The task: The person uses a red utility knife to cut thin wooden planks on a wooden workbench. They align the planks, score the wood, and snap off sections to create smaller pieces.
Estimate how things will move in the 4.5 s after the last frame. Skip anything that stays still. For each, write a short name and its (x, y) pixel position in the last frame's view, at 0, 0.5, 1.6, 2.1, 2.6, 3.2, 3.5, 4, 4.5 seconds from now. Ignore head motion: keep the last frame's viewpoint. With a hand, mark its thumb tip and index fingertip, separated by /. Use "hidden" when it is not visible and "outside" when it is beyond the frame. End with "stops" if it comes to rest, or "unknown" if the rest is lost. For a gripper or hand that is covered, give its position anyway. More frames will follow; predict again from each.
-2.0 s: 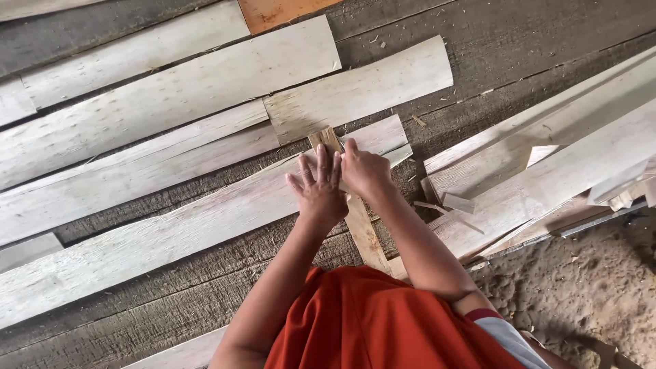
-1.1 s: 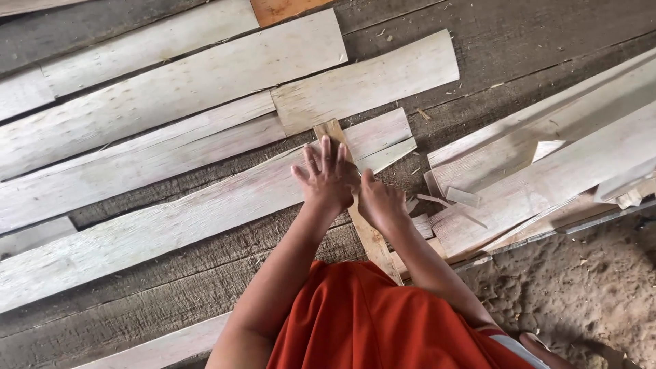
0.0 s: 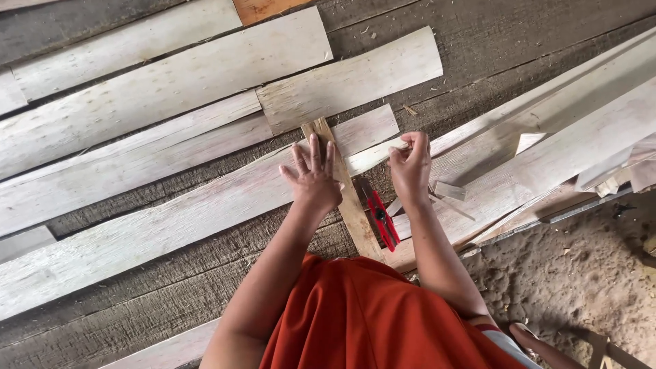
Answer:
red utility knife: (380, 217) (380, 217) (380, 217) (383, 238) (375, 211) (378, 214) (354, 206) (348, 194) (362, 181)
wooden straightedge slat: (348, 203) (347, 199) (347, 198) (346, 197) (369, 189) (397, 162) (398, 148) stops
long pale veneer strip: (159, 230) (161, 222) (156, 228) (141, 239) (150, 240) (159, 252) (161, 250) (179, 245) (179, 245)
rectangular veneer offcut: (366, 129) (364, 128) (414, 130) stops
narrow veneer offcut: (375, 156) (368, 152) (428, 161) stops
left hand: (336, 185)/(330, 145) (338, 183)/(330, 144) (338, 184)/(330, 144) (314, 185)/(296, 156) (314, 202)/(286, 153) (331, 217)/(306, 173) (327, 212)/(298, 173) (330, 209)/(299, 170) (334, 198)/(304, 172)
right hand: (394, 151)/(402, 140) (387, 133)/(398, 116) (367, 193)/(377, 181) (371, 199)/(374, 184) (357, 198)/(375, 173) (364, 168)/(366, 160) (354, 186)/(349, 164) (352, 174)/(346, 154) (345, 167)/(337, 159)

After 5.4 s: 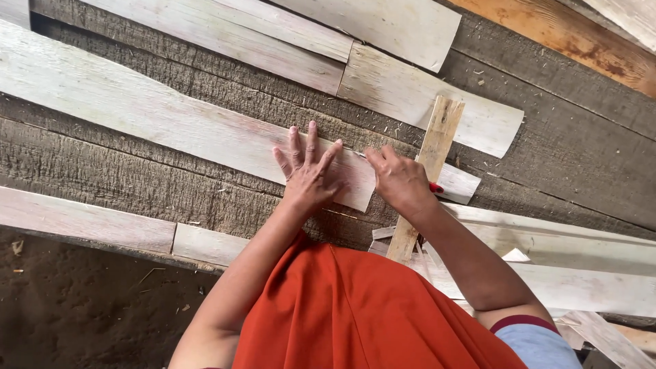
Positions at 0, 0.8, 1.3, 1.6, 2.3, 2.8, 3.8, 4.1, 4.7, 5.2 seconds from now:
red utility knife: (404, 174) (413, 178) (428, 183) (434, 188) (420, 187) (394, 210) (363, 226) (371, 226) (383, 226) (396, 230)
left hand: (347, 184)/(339, 143) (348, 185)/(340, 143) (349, 185)/(340, 143) (347, 186)/(341, 143) (344, 185)/(341, 143) (297, 170)/(293, 140) (319, 197)/(284, 140) stops
right hand: (376, 165)/(370, 159) (395, 169)/(382, 164) (411, 176)/(398, 173) (415, 182)/(406, 177) (397, 175)/(396, 169) (376, 200)/(379, 192) (342, 212)/(340, 211) (350, 213)/(348, 214) (361, 216)/(357, 214) (373, 220)/(370, 219)

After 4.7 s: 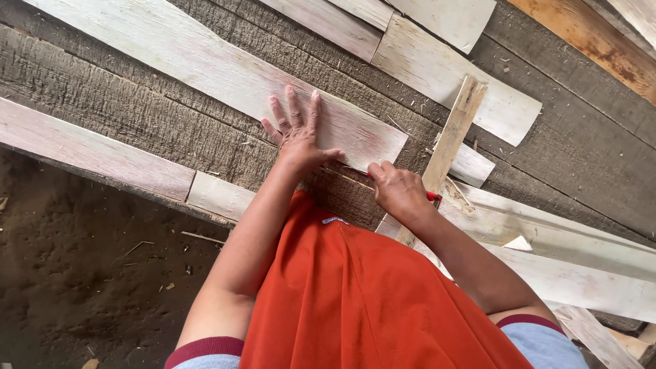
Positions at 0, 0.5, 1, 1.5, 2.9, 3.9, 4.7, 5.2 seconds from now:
red utility knife: (405, 187) (417, 193) (424, 196) (434, 201) (468, 202) (468, 202) (473, 184) (507, 170)
long pale veneer strip: (212, 65) (212, 65) (212, 65) (212, 65) (152, 29) (155, 60) (321, 77) (325, 109)
left hand: (343, 158)/(317, 94) (344, 157)/(317, 93) (343, 158)/(317, 93) (344, 158)/(317, 93) (240, 117)/(203, 83) (189, 105)/(191, 112) (361, 138)/(354, 135) (318, 133)/(314, 132)
right hand: (380, 179)/(376, 179) (391, 186)/(388, 186) (397, 188)/(395, 188) (408, 194)/(405, 194) (338, 126)/(344, 112) (284, 130)/(285, 116) (464, 192)/(477, 178) (492, 167)/(514, 160)

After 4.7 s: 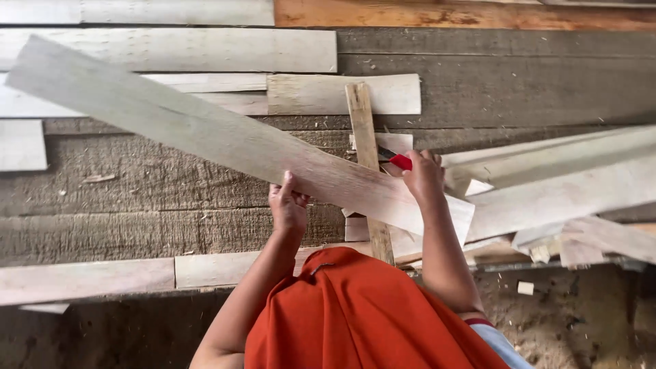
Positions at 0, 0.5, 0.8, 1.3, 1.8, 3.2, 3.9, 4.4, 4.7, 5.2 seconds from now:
red utility knife: (404, 163) (400, 138) (280, 159) (106, 189) (49, 184) outside outside outside outside outside
long pale veneer strip: (246, 147) (258, 171) (130, 192) (67, 209) (60, 213) outside outside stops
left hand: (287, 173)/(284, 174) (253, 186)/(253, 188) (185, 202)/(188, 202) (123, 220)/(126, 216) (34, 229)/(32, 219) outside outside outside outside outside
right hand: (403, 173)/(407, 157) (395, 142)/(404, 128) (285, 158)/(276, 139) (119, 206)/(118, 189) (61, 194)/(75, 174) outside outside outside outside outside

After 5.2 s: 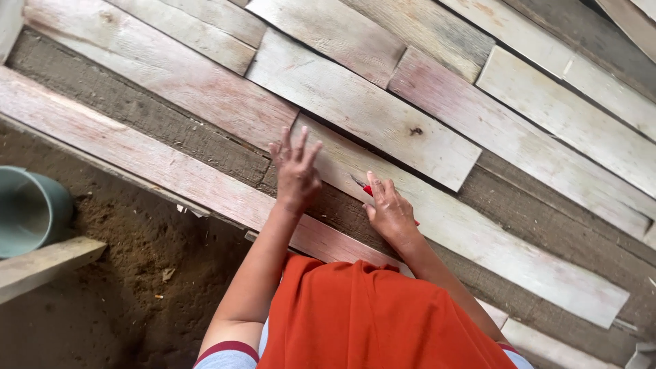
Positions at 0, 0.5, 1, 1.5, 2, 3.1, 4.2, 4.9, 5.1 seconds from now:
red utility knife: (382, 201) (430, 237) (470, 245) (473, 245) (475, 246) (352, 189) (309, 156) (244, 117) (240, 113)
long pale veneer strip: (453, 223) (461, 233) (480, 242) (487, 246) (487, 247) (463, 259) (421, 238) (328, 171) (328, 171)
left hand: (311, 167)/(323, 143) (395, 231)/(402, 190) (406, 233)/(406, 190) (408, 233)/(407, 192) (410, 232)/(409, 193) (297, 166)/(281, 136) (277, 160)/(277, 138) (163, 49)/(145, 29) (164, 51)/(142, 29)
right hand: (367, 208)/(371, 173) (414, 239)/(429, 209) (451, 262)/(458, 215) (453, 257)/(457, 216) (453, 257)/(454, 216) (333, 195)/(331, 165) (294, 156)/(299, 141) (225, 132)/(233, 97) (227, 127)/(233, 96)

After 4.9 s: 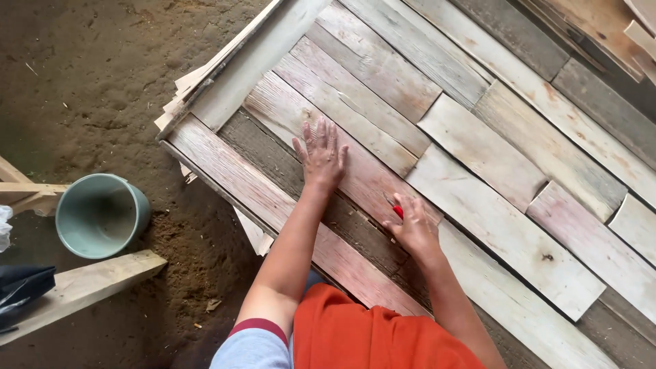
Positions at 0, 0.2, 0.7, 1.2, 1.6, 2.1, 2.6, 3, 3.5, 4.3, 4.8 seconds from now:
red utility knife: (405, 217) (401, 212) (381, 197) (380, 197) (432, 238) (477, 284) (468, 284) (474, 278) (472, 275) (528, 276) (527, 274)
long pale veneer strip: (523, 323) (523, 323) (523, 323) (523, 323) (523, 323) outside outside outside outside outside outside
left hand: (347, 147)/(333, 127) (348, 148)/(331, 126) (348, 148)/(333, 125) (349, 148)/(334, 124) (402, 217)/(405, 189) (422, 259)/(443, 227) (422, 257)/(439, 231) (425, 260)/(440, 235) (423, 260)/(441, 235) (463, 236)/(479, 218) (452, 226)/(475, 220)
right hand: (385, 226)/(395, 196) (386, 222)/(397, 196) (361, 210)/(370, 175) (363, 210)/(372, 176) (424, 237)/(427, 226) (457, 290)/(474, 261) (459, 281)/(458, 270) (456, 274)/(483, 249) (452, 278)/(480, 246) (515, 262)/(523, 247) (512, 261)/(521, 246)

